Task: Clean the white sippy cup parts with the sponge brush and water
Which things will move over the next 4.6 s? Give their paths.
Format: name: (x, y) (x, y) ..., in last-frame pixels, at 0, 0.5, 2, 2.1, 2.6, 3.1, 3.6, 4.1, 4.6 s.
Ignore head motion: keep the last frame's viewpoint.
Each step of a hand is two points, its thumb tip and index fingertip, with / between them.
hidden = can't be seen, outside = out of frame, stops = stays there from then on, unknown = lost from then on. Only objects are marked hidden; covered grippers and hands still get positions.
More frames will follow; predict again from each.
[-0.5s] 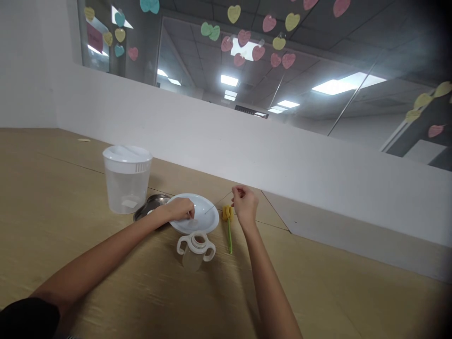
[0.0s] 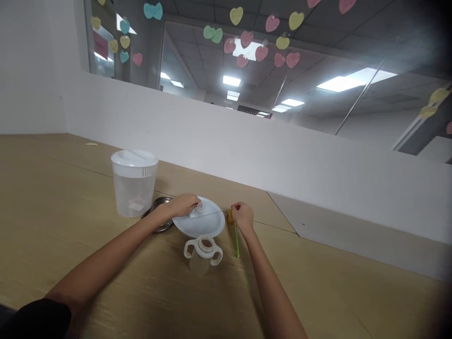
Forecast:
thin wire straw brush: (212, 214) (201, 217) stops
clear silicone nipple: (198, 206) (208, 193) (220, 222) (217, 223) (214, 217) (211, 210) (208, 203) (213, 201) (221, 207)
white screw collar ring: (160, 221) (160, 221) (160, 221) (160, 221) (160, 221) (158, 214) (207, 208) (214, 204) (221, 212)
left hand: (195, 205)/(197, 211) (203, 194)/(205, 202) (209, 210)/(212, 213) (196, 195)/(200, 196) (162, 208)/(163, 208) (161, 209)/(164, 206) (206, 199)/(215, 204) (208, 197)/(212, 200) (211, 212)/(219, 219)
right hand: (235, 206)/(231, 208) (215, 197)/(214, 191) (212, 225)/(216, 221) (208, 230)/(213, 223) (202, 244)/(207, 228) (209, 235)/(213, 219) (193, 206)/(213, 174) (202, 203)/(219, 173) (213, 211)/(215, 202)

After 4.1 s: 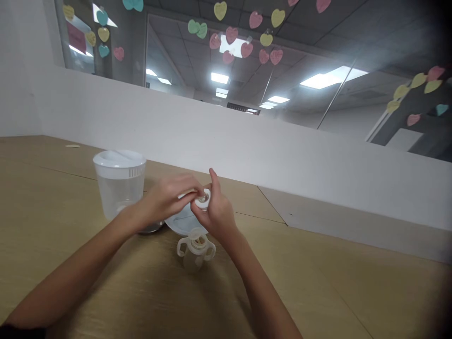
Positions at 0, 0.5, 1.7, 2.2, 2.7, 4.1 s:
clear silicone nipple: (203, 197) (211, 203) (198, 228) (201, 232) stops
white screw collar ring: (203, 200) (210, 207) (197, 233) (198, 238) stops
left hand: (197, 194)/(201, 196) (201, 207)/(210, 214) (193, 252)/(197, 223) (193, 254)/(194, 226) (192, 251)/(194, 231) (191, 255)/(190, 221)
right hand: (192, 200)/(208, 169) (204, 207)/(206, 198) (191, 238)/(194, 225) (210, 243)/(206, 229) (201, 258)/(195, 250) (194, 240)/(205, 230)

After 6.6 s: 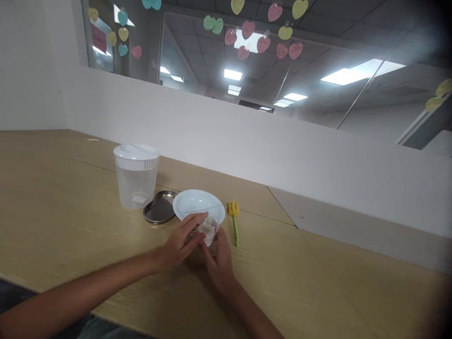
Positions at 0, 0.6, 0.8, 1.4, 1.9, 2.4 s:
left hand: (201, 234)/(208, 216) (197, 236)/(202, 219) stops

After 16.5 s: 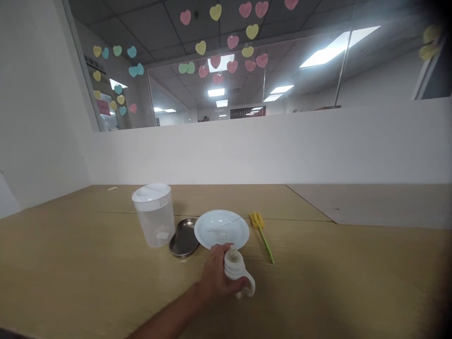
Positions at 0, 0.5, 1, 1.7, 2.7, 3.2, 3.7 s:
clear silicone nipple: (234, 255) (232, 258) (232, 257) (231, 258) hidden hidden (232, 246)
clear dome cap: hidden hidden hidden (230, 253) (226, 255) (228, 251) (232, 242)
left hand: (244, 280)/(231, 247) (243, 280)/(232, 247) (241, 280)/(227, 242) (243, 286)/(231, 245) (241, 285)/(228, 238) (243, 284)/(230, 242) (245, 282)/(231, 236)

